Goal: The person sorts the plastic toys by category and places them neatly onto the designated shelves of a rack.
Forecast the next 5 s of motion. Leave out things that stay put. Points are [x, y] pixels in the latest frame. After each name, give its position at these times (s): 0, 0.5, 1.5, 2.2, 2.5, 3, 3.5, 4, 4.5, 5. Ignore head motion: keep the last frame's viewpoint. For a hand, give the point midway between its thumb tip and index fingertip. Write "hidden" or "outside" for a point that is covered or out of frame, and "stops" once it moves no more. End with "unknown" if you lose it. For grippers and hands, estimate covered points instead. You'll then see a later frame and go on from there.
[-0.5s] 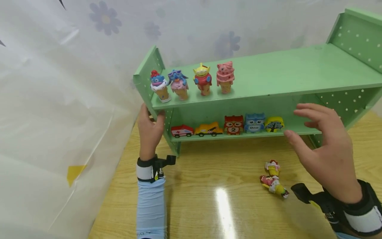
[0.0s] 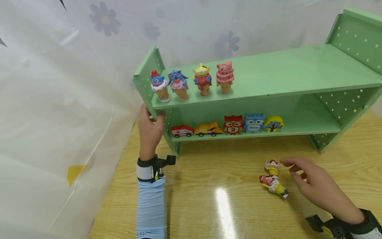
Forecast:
pink bear sundae toy: [273, 185] [273, 185] [265, 185] [261, 186] [263, 174] [277, 133] [276, 80] [255, 70] stops
right hand: [288, 168] [278, 177] [264, 185] [257, 183] [259, 172] [283, 137] [282, 75] [258, 63] [258, 64] [266, 65]

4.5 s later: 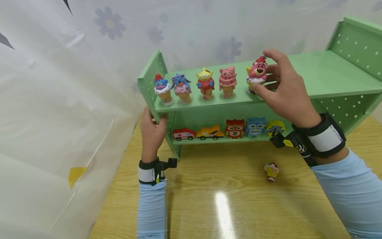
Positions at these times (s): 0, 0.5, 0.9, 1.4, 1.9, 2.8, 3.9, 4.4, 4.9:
small yellow strawberry sundae toy: [272, 171] [272, 171] [272, 171] [272, 171] [272, 171] [270, 172] [293, 154] [313, 123] [296, 77]
right hand: [261, 69] [268, 70] [321, 100] [303, 150] [284, 164] [270, 170] [289, 152] [308, 121] [291, 75]

